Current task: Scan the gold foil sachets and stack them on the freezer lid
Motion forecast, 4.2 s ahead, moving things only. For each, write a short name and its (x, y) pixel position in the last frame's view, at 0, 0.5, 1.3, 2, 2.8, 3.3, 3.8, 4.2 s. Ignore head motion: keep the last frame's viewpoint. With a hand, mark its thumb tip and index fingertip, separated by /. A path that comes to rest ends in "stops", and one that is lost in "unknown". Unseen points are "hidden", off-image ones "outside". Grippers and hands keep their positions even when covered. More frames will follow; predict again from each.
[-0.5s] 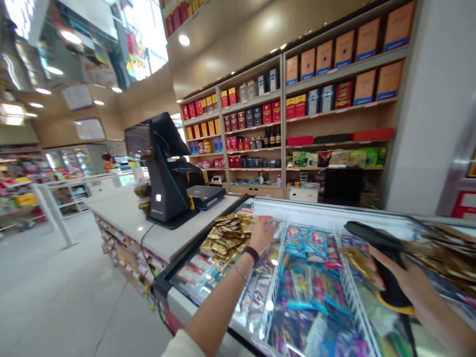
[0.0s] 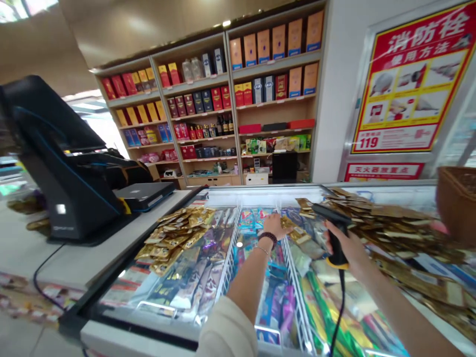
black and yellow barcode scanner: (336, 229) (330, 232) (276, 232) (273, 233) (254, 223) (256, 228) (291, 224) (375, 230)
gold foil sachet: (286, 224) (267, 221) (245, 219) (245, 218) (215, 219) (173, 222) hidden hidden
left hand: (294, 231)/(286, 221) (267, 220)/(259, 219) (240, 219)/(235, 215) (241, 219)/(236, 216) (210, 219)/(206, 218) (165, 217)/(155, 213) (195, 216)/(194, 207) (277, 224)/(279, 216)
right hand: (320, 221)/(325, 230) (313, 225)/(322, 235) (262, 230)/(273, 244) (261, 232)/(272, 248) (240, 224)/(252, 230) (239, 230)/(252, 232) (274, 220)/(283, 225) (355, 220)/(354, 225)

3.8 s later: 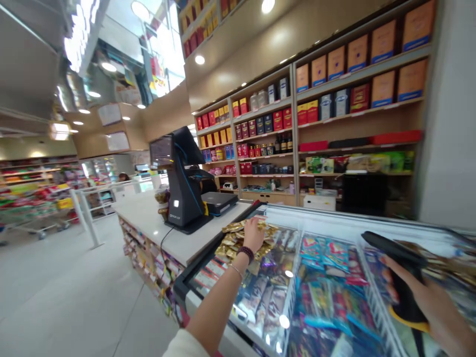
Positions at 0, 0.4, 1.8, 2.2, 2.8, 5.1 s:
black and yellow barcode scanner: (402, 272) outside hidden outside (373, 292) outside
gold foil sachet: hidden hidden (385, 276) (348, 262) (318, 245) hidden
left hand: (263, 229)/(262, 219) (368, 265)/(371, 256) (397, 291)/(373, 269) (347, 257)/(340, 259) (312, 241)/(308, 239) (334, 267)/(335, 254)
right hand: (371, 259)/(383, 269) outside unknown

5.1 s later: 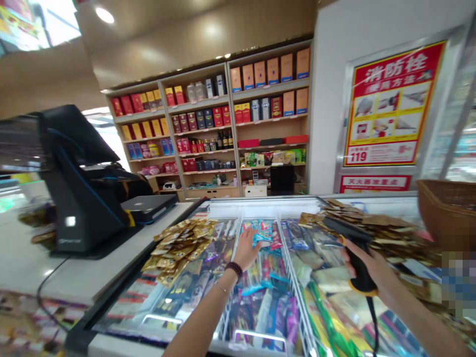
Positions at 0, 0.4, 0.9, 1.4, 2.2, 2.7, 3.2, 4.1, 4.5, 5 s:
black and yellow barcode scanner: (356, 250) (417, 259) (430, 259) (413, 259) (318, 236) (298, 244) (296, 247) (245, 236) (242, 239) (292, 227)
bunch of gold foil sachets: (348, 220) (353, 220) (348, 218) (326, 231) (298, 228) stops
gold foil sachet: hidden hidden hidden hidden hidden (261, 236) (260, 237) (199, 236) (176, 236) hidden
left hand: (259, 243)/(260, 232) (361, 241)/(348, 213) (347, 239)/(351, 229) (318, 262)/(321, 248) unknown
right hand: (339, 239)/(341, 246) (398, 245)/(395, 251) (411, 241)/(413, 253) (388, 250)/(394, 253) (302, 231)/(313, 244) (287, 247)/(301, 261) (284, 250)/(301, 267) (232, 239)/(244, 249) (229, 242)/(239, 251) (277, 227)/(286, 233)

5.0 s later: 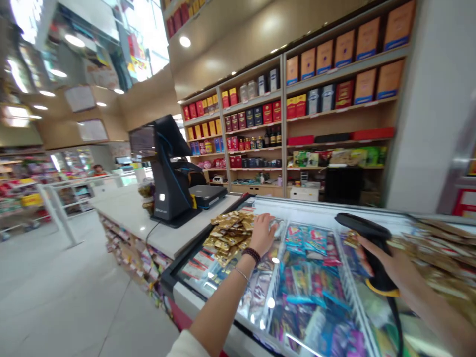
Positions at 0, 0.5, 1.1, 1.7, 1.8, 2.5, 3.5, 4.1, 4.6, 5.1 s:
black and yellow barcode scanner: (373, 245) outside outside (362, 258) (359, 258) (363, 264) (285, 237) (408, 264) outside (443, 284)
gold foil sachet: hidden (380, 252) (376, 246) (306, 235) (305, 235) (306, 237) (227, 227) hidden hidden hidden
gold foil sachet: hidden hidden hidden hidden hidden hidden hidden hidden (362, 253) (344, 245)
left hand: (274, 225)/(276, 220) (394, 274)/(369, 255) (363, 257)/(357, 246) (301, 233)/(292, 232) (301, 233)/(292, 232) (297, 236)/(290, 234) (229, 239)/(226, 223) (329, 259)/(327, 248) (363, 272)/(349, 250) unknown
right hand: (348, 240)/(359, 250) outside outside (343, 254)/(357, 275) (341, 255)/(357, 276) (343, 260)/(360, 285) (271, 233)/(279, 241) (377, 251)/(393, 272) (470, 279)/(474, 291) (408, 268)/(429, 296)

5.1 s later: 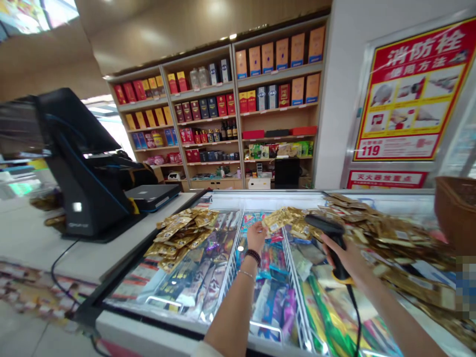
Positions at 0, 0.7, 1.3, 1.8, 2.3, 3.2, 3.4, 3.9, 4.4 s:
black and yellow barcode scanner: (332, 239) (299, 244) (298, 243) (262, 230) (291, 234) (370, 244) (364, 247) (348, 243) (279, 240)
gold foil sachet: (281, 225) (265, 220) (265, 220) (217, 218) (177, 221) hidden hidden hidden hidden
right hand: (315, 234)/(326, 250) (288, 252)/(302, 263) (286, 253)/(303, 266) (252, 234)/(264, 244) unknown

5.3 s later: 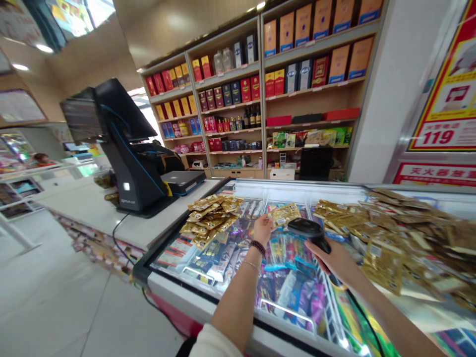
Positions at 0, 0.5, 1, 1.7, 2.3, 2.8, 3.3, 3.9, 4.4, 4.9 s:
black and yellow barcode scanner: (313, 236) (288, 227) (267, 219) (431, 241) (437, 252) (373, 235) (312, 234) (313, 235) (312, 222) (282, 224)
gold foil sachet: (285, 214) (234, 205) (207, 208) hidden hidden hidden hidden hidden hidden hidden
gold foil sachet: hidden hidden hidden (335, 216) (347, 229) (290, 218) (277, 220) (273, 219) (225, 204) (219, 205)
left hand: (277, 216)/(275, 215) (229, 205)/(226, 206) (209, 216)/(208, 209) (341, 239)/(331, 223) (345, 242)/(338, 231) (287, 220)/(282, 214) (271, 220)/(270, 215) (268, 220)/(266, 215) (219, 208)/(221, 200) (220, 213)/(222, 203)

